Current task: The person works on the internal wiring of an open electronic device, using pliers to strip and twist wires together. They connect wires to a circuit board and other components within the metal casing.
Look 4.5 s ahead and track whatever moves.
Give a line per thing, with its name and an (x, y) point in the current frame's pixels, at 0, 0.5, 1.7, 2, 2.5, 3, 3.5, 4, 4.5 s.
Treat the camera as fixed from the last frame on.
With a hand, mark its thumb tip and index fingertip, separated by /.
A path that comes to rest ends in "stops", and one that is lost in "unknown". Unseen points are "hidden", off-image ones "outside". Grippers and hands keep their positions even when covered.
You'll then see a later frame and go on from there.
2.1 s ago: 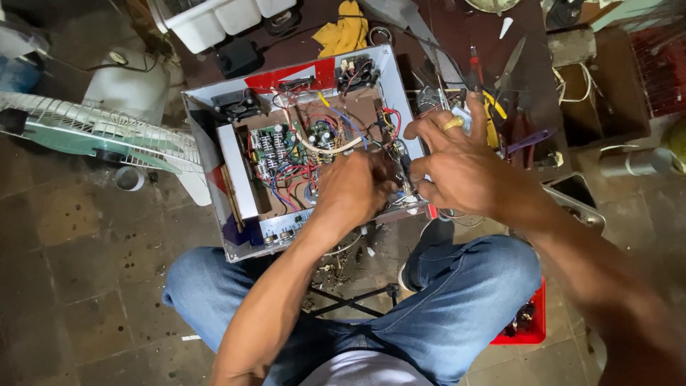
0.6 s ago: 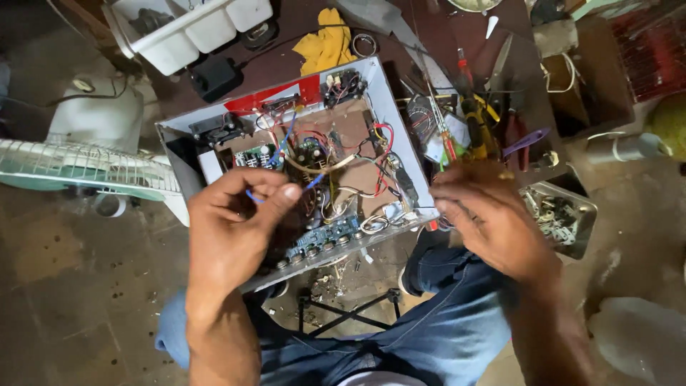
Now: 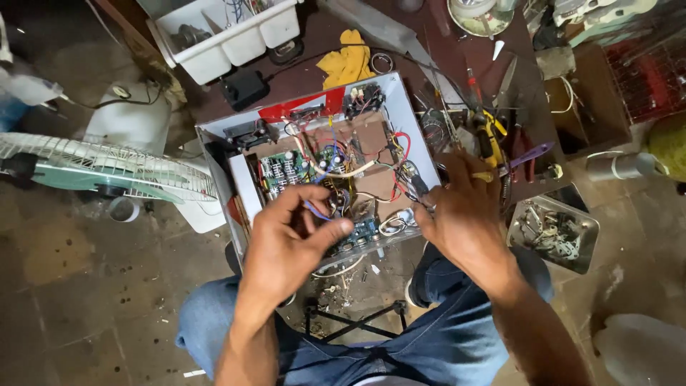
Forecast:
blue wire: (317, 212) (357, 214) (366, 205) (361, 205) (371, 205) (354, 189) (314, 178) stops
left hand: (347, 229)/(331, 200) (385, 254)/(350, 200) (393, 232)/(369, 213) (370, 213)/(362, 215) (373, 210)/(365, 213) (388, 229)/(390, 225) (298, 196)/(302, 186) (284, 191)/(286, 178) (281, 190)/(284, 177)
right hand: (417, 201)/(429, 198) (414, 209)/(429, 215) (438, 193)/(437, 192) (435, 205)/(435, 206) (439, 193)/(443, 203) (407, 219)/(403, 223) (404, 130)/(402, 122) (393, 133)/(401, 131) (398, 123)/(413, 125)

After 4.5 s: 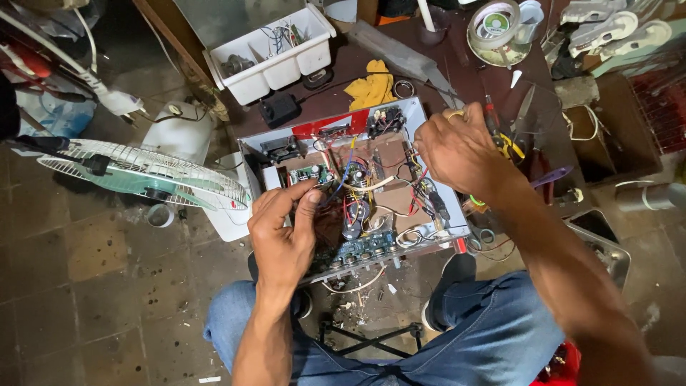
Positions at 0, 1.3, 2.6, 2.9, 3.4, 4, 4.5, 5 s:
blue wire: (339, 184) (339, 186) (380, 195) (404, 210) (360, 181) (303, 195) (312, 197) (317, 200)
left hand: (311, 192)/(314, 181) (348, 206)/(348, 202) (419, 228)/(409, 231) (404, 220)/(397, 220) (349, 187)/(355, 181) (294, 171)/(298, 166) (308, 172)/(312, 167) (315, 177)/(318, 172)
right hand: (418, 140)/(433, 142) (495, 174)/(499, 163) (428, 225)/(425, 228) (438, 201)/(440, 198) (429, 177)/(435, 172) (421, 168)/(422, 167) (418, 174)/(421, 181) (423, 170)/(419, 169)

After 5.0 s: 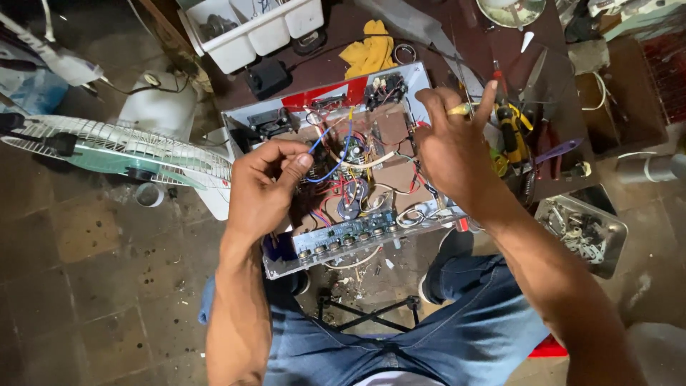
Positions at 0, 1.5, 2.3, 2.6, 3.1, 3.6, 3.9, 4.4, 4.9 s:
blue wire: (314, 180) (319, 183) (322, 183) stops
left hand: (311, 155)/(314, 150) (314, 161)/(317, 159) (317, 163)/(319, 159) (318, 163)/(320, 159) (321, 166)/(324, 160) stops
right hand: (428, 145)/(424, 144) (428, 143)/(441, 153) (442, 156)/(432, 162) (438, 149)/(433, 152) (434, 154)/(444, 168) (429, 146)/(423, 145) (429, 145)/(429, 147) (425, 152)/(430, 144) (434, 151)/(429, 151)

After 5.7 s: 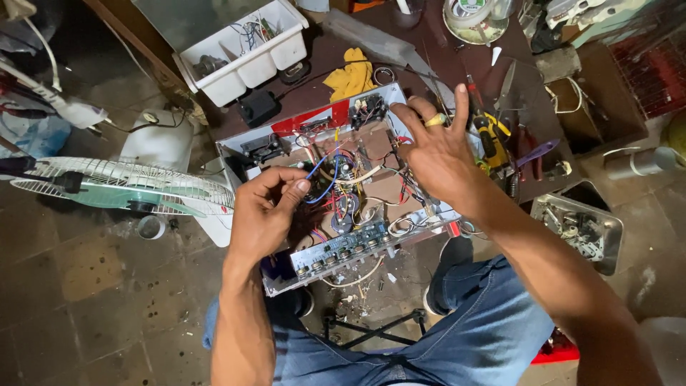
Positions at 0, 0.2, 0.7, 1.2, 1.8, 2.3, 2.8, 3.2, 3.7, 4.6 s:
blue wire: (314, 200) (315, 201) (333, 190) (391, 193) (394, 159) (395, 156) (395, 157) (394, 157) hidden hidden
thin black wire: (388, 155) (389, 155) (388, 157) (388, 157) (402, 165) (400, 162) (401, 162) (400, 160) (399, 158) hidden
left hand: (308, 180)/(311, 176) (308, 183)/(311, 178) (329, 193)/(332, 188) (384, 201)/(390, 200) (375, 170)/(387, 172) (378, 168)/(390, 177) (377, 168)/(384, 184) (376, 172)/(385, 185) (363, 180)/(389, 172) (382, 183)/(397, 172)
right hand: (413, 163)/(403, 162) (414, 157)/(407, 158) (417, 158)/(420, 140) (422, 191)/(420, 188) (412, 155)/(418, 157) (416, 152)/(419, 159) (415, 155)/(420, 159) (415, 161)/(427, 171) (417, 160)/(419, 163) (409, 165)/(412, 173)

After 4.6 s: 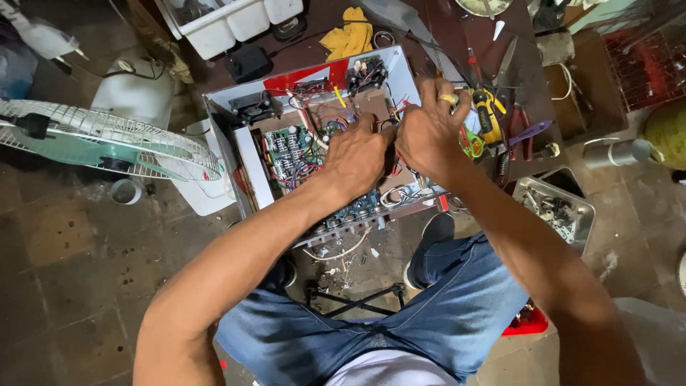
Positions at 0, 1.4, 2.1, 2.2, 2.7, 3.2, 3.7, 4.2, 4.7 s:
left hand: (378, 150)/(393, 141) (363, 149)/(396, 130) (372, 149)/(397, 127) (369, 151)/(398, 130) (372, 154)/(393, 145) (373, 158)/(392, 154) (372, 156)/(385, 154) stops
right hand: (407, 134)/(410, 142) (410, 137)/(405, 135) (420, 141)/(401, 121) (404, 138)/(406, 110) (411, 142)/(420, 138) (412, 133)/(412, 134) (403, 129)/(404, 135) (408, 134)/(402, 130) (403, 133)/(399, 131)

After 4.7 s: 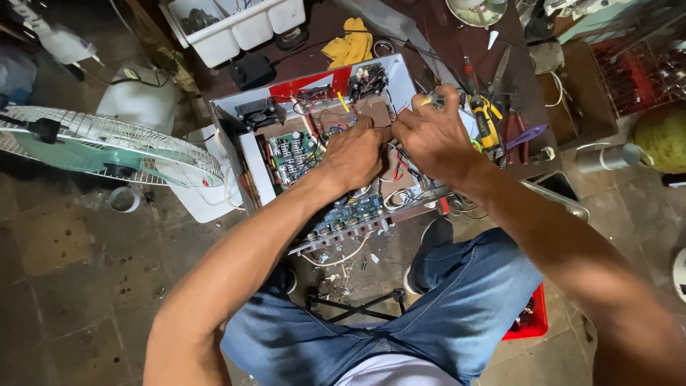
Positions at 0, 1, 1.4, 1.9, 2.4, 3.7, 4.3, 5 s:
left hand: (375, 160)/(383, 157) (374, 161)/(378, 158) (366, 157)/(389, 143) (375, 159)/(378, 157) (376, 161)/(379, 160) (366, 154)/(390, 142) (370, 155)/(383, 147) (377, 161)/(380, 159)
right hand: (405, 137)/(400, 136) (403, 136)/(396, 132) (412, 140)/(401, 121) (404, 131)/(400, 127) (409, 131)/(404, 122) (421, 126)/(409, 125) (416, 139)/(398, 115) (413, 143)/(395, 126)

